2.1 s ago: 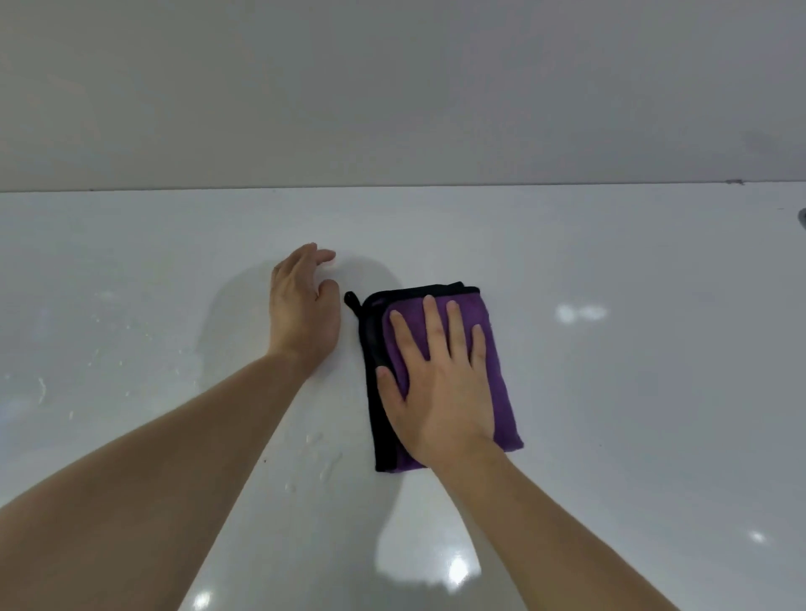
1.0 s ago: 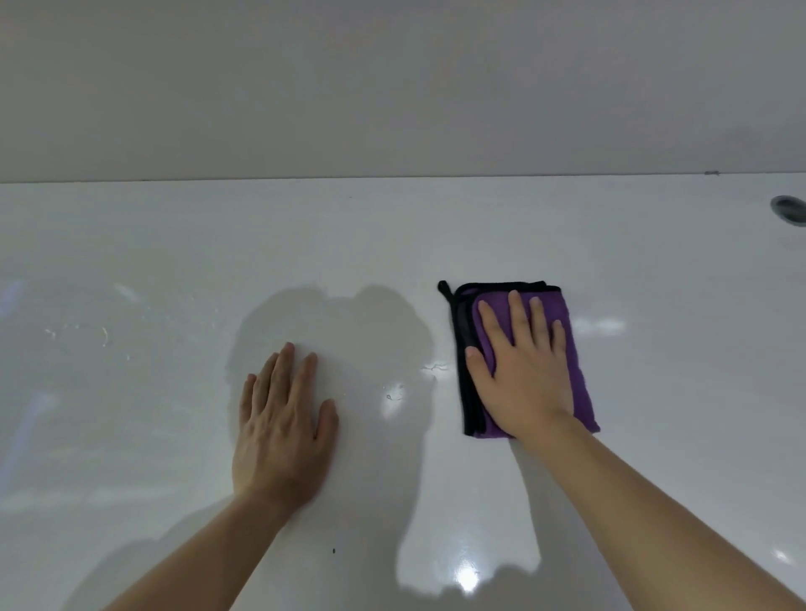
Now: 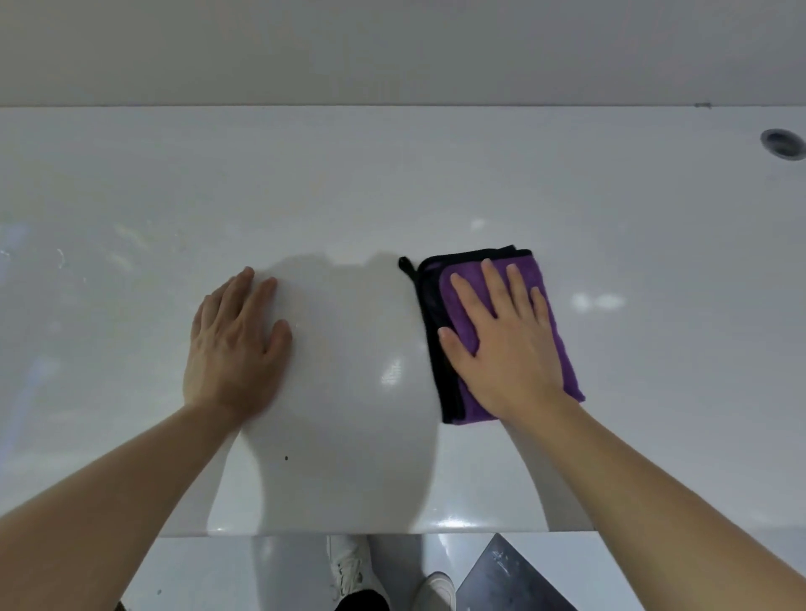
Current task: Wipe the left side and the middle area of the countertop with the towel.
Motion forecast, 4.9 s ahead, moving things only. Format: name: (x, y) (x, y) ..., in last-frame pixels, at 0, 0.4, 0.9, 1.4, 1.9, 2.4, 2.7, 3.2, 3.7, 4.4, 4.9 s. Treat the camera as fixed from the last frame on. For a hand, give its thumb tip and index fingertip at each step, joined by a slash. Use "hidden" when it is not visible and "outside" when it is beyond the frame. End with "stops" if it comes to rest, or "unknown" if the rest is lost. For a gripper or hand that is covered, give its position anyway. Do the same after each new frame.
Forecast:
purple towel with black trim: (494, 334) (563, 343) (468, 396) (390, 421) (505, 423) (459, 404) (353, 385) (336, 312) (323, 228) (340, 153) (290, 153)
left hand: (279, 322)/(264, 283) (276, 323)/(263, 286) (276, 324)/(265, 289) (275, 323)/(268, 293) (276, 326)/(269, 296) (268, 325)/(269, 297) (238, 331)/(245, 288) (158, 283)/(161, 243) (142, 193)/(136, 162) (127, 151)/(110, 130) (127, 153)/(113, 132)
right hand: (446, 326)/(462, 274) (516, 331)/(535, 281) (418, 384)/(440, 326) (340, 409)/(365, 349) (456, 408)/(479, 348) (412, 384)/(439, 330) (310, 364)/(336, 313) (304, 288)/(316, 253) (289, 208)/(303, 177) (303, 138)/(324, 108) (249, 139)/(270, 109)

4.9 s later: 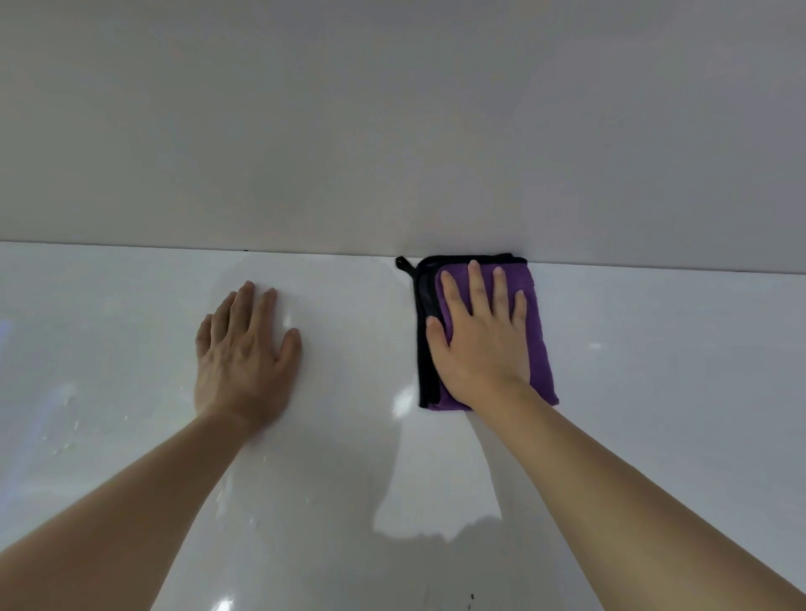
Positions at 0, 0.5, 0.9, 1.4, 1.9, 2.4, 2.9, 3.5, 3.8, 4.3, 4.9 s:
purple towel with black trim: (480, 331) (418, 345) (522, 329) (519, 332) (370, 352) (451, 369) (562, 386) (424, 498) (403, 527) (583, 532) (585, 555)
left hand: (289, 329)/(265, 292) (285, 332)/(264, 292) (284, 331)/(265, 292) (285, 332)/(263, 292) (286, 332)/(267, 292) (285, 335)/(271, 296) (287, 334)/(272, 298) (276, 439)/(279, 390) (257, 551)/(263, 474) stops
right hand: (434, 315)/(450, 271) (370, 333)/(384, 283) (475, 312)/(494, 268) (476, 309)/(505, 269) (321, 336)/(346, 288) (405, 352)/(434, 304) (516, 365)/(549, 322) (367, 485)/(391, 415) (346, 518)/(370, 441) (527, 512)/(550, 437) (527, 532)/(553, 457)

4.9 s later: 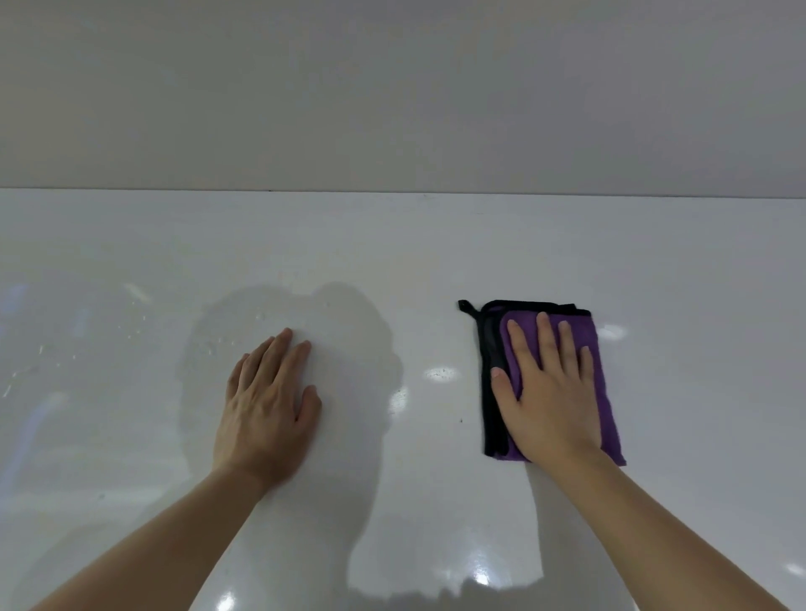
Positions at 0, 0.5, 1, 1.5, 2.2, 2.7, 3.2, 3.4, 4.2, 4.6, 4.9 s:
purple towel with black trim: (545, 380) (413, 422) (467, 433) (571, 447) (381, 532) (459, 547) (494, 563) (421, 556) (351, 349) (351, 290) (358, 266)
left hand: (306, 388)/(300, 346) (306, 388)/(300, 346) (300, 390)/(297, 351) (299, 392)/(305, 365) (272, 465)/(282, 422) (266, 463)/(277, 422) (270, 462)/(274, 414) (270, 465)/(274, 416) (165, 345)/(190, 305) (169, 268)/(166, 243) (139, 252)/(135, 230)
right hand: (502, 367)/(521, 321) (362, 414)/(380, 358) (422, 423)/(439, 365) (524, 431)/(543, 376) (325, 524)/(354, 451) (407, 535)/(431, 459) (443, 541)/(475, 469) (369, 536)/(404, 464) (317, 333)/(332, 295) (317, 275)/(334, 241) (329, 251)/(341, 221)

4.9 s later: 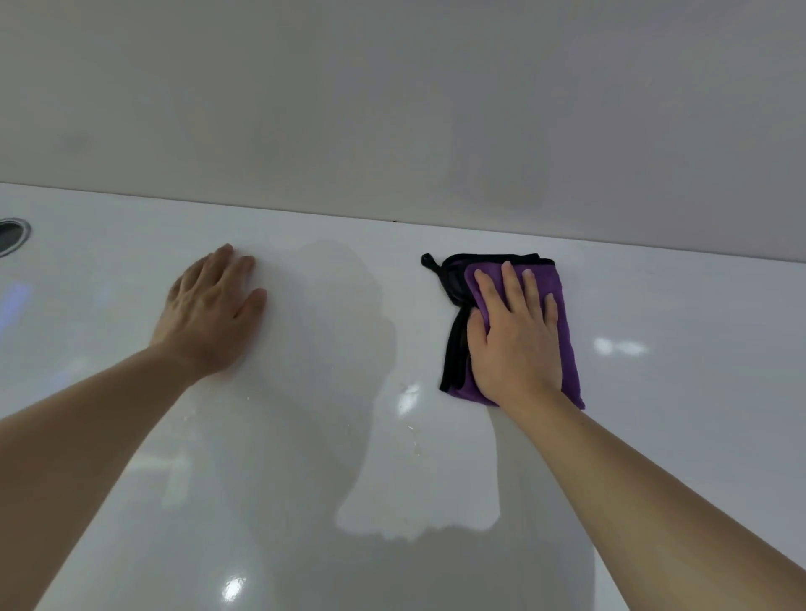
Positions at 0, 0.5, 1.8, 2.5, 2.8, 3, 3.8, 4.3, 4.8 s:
purple towel with black trim: (510, 330) (507, 294) (500, 293) (368, 348) (322, 372) (351, 376) (493, 404) (328, 473) (395, 472)
left hand: (258, 292)/(245, 259) (246, 291)/(240, 257) (244, 295)/(241, 260) (246, 294)/(239, 257) (238, 292)/(241, 264) (234, 294)/(242, 268) (224, 429)/(234, 373) stops
right hand: (479, 310)/(487, 270) (466, 277)/(492, 237) (463, 273)/(487, 237) (324, 328)/(352, 283) (275, 355)/(308, 305) (303, 361)/(336, 309) (443, 383)/(475, 334) (268, 456)/(308, 388) (341, 457)/(376, 390)

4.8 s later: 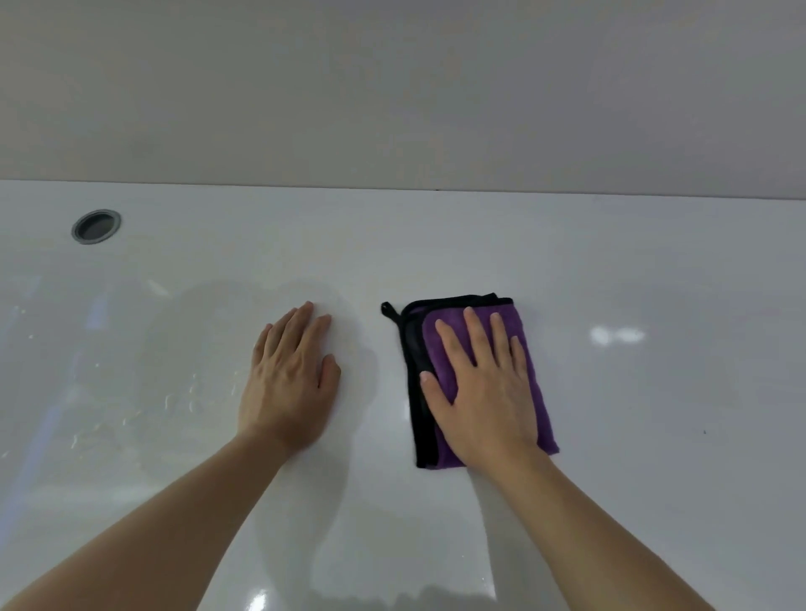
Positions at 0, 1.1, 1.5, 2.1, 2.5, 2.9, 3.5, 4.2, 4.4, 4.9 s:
purple towel with black trim: (474, 380) (430, 461) (492, 461) (603, 473) (515, 519) (426, 557) (499, 507) (369, 384) (346, 347) (326, 274)
left hand: (324, 358)/(320, 320) (320, 360)/(318, 327) (324, 461)/(316, 409) (321, 469)/(316, 415) (317, 467)/(316, 415) (301, 466)/(311, 420) (298, 463)/(307, 425) (158, 330)/(168, 300) (147, 300)/(155, 268) (159, 255)/(157, 221)
right hand: (428, 371)/(447, 320) (378, 454)/(395, 391) (445, 455)/(455, 392) (551, 460)/(566, 397) (461, 505)/(481, 435) (366, 548)/(391, 472) (457, 491)/(453, 437) (346, 357)/(355, 330) (325, 320)/(336, 299) (303, 251)/(313, 233)

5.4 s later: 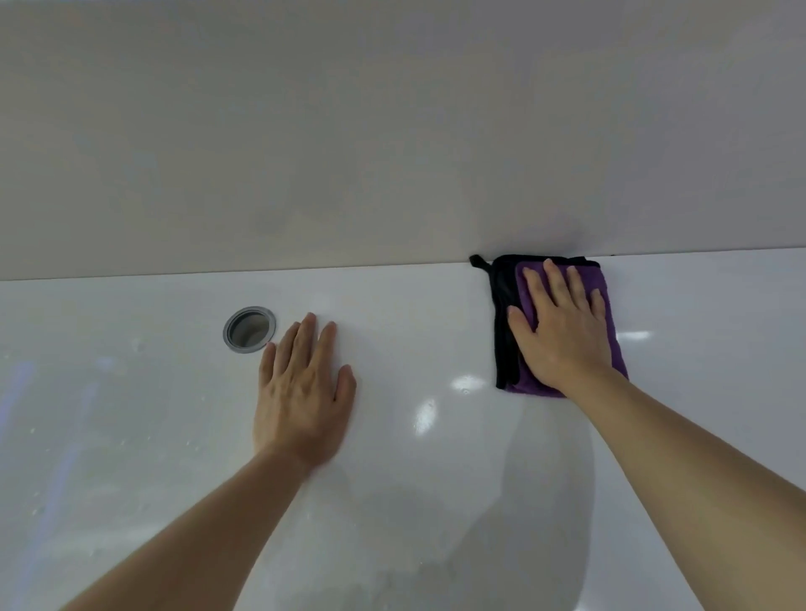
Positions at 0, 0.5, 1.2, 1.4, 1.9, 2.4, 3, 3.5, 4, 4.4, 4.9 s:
purple towel with black trim: (555, 325) (437, 345) (497, 326) (548, 328) (471, 387) (465, 420) (616, 444) (539, 514) (457, 581) (555, 536) (633, 533)
left hand: (340, 366)/(325, 323) (338, 366)/(320, 322) (329, 366)/(318, 325) (332, 366)/(319, 325) (333, 366)/(321, 326) (328, 371)/(324, 343) (320, 527)/(310, 457) (327, 545)/(313, 473) (316, 540)/(312, 473) stops
right hand: (515, 306)/(532, 268) (388, 334)/(400, 287) (456, 310)/(468, 270) (508, 309)/(523, 271) (419, 375)/(435, 322) (416, 410)/(431, 352) (563, 428)/(578, 370) (479, 504)/(487, 429) (395, 582)/(401, 492) (498, 530)/(504, 447) (575, 519)/(581, 442)

